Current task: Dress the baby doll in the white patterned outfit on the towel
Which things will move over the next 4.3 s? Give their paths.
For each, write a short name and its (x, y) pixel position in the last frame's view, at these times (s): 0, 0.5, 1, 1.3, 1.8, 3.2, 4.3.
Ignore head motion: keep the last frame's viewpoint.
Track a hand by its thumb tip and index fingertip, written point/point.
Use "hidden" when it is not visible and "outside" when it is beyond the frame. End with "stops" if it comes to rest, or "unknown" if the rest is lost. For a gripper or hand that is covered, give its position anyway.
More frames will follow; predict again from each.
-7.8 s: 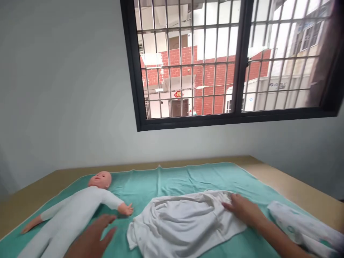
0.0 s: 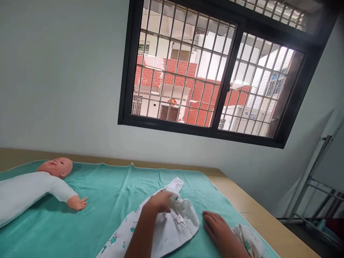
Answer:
white patterned baby shirt: (167, 226) (164, 223) (161, 213) (162, 218) (159, 220) (158, 203) (154, 217)
left hand: (169, 215)/(175, 198) (157, 210)/(163, 184) (142, 190)/(153, 180) (139, 185)/(139, 182) (142, 196)/(139, 199) (152, 227)/(156, 222) (119, 224)/(123, 226)
right hand: (205, 225)/(201, 221) (169, 204)/(167, 187) (182, 187)/(181, 187) (190, 184)/(183, 190) (177, 199)/(175, 199) (181, 221)/(175, 216) (186, 226)/(179, 229)

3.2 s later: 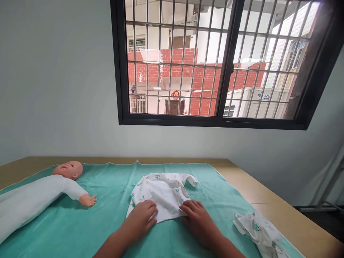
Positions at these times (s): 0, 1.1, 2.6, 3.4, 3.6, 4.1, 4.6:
white patterned baby shirt: (161, 197) (156, 211) (156, 211) (157, 210) (158, 211) (156, 211) (160, 206)
left hand: (155, 220)/(160, 216) (122, 219)/(127, 220) (128, 192)/(130, 187) (123, 190)/(123, 191) (131, 200)/(131, 191) (131, 192)/(134, 193) (134, 180)/(135, 182)
right hand: (184, 214)/(179, 209) (189, 219)/(182, 222) (176, 201)/(182, 207) (197, 190)/(196, 191) (188, 188)/(185, 186) (183, 196)/(177, 196) (189, 186)/(184, 177)

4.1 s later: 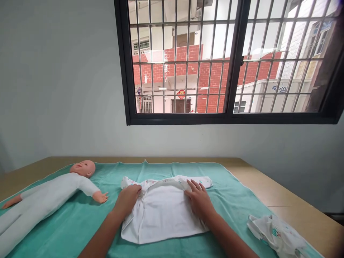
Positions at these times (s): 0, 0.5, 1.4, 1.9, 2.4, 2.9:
white patterned baby shirt: (164, 210) (168, 206) (171, 205) (171, 205) (171, 205) (169, 208)
left hand: (139, 190)/(142, 192) (142, 178)/(143, 181) (163, 193)/(166, 184) (165, 193)/(165, 182) (167, 185)/(167, 179) (165, 185)/(164, 179)
right hand: (192, 196)/(185, 195) (197, 186)/(192, 176) (183, 181)/(179, 180) (182, 176)/(180, 174) (184, 175)/(179, 174) (171, 183)/(168, 179)

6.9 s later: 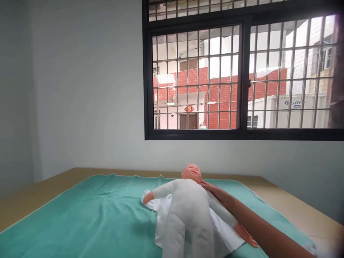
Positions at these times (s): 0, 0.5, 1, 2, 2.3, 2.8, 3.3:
baby doll with white cloth body: (189, 203) (198, 206) (207, 209) (194, 209) (190, 210) (193, 209) (200, 211)
white patterned baby shirt: (164, 219) (164, 219) (173, 222) (167, 224) (168, 225) (168, 224) (174, 224)

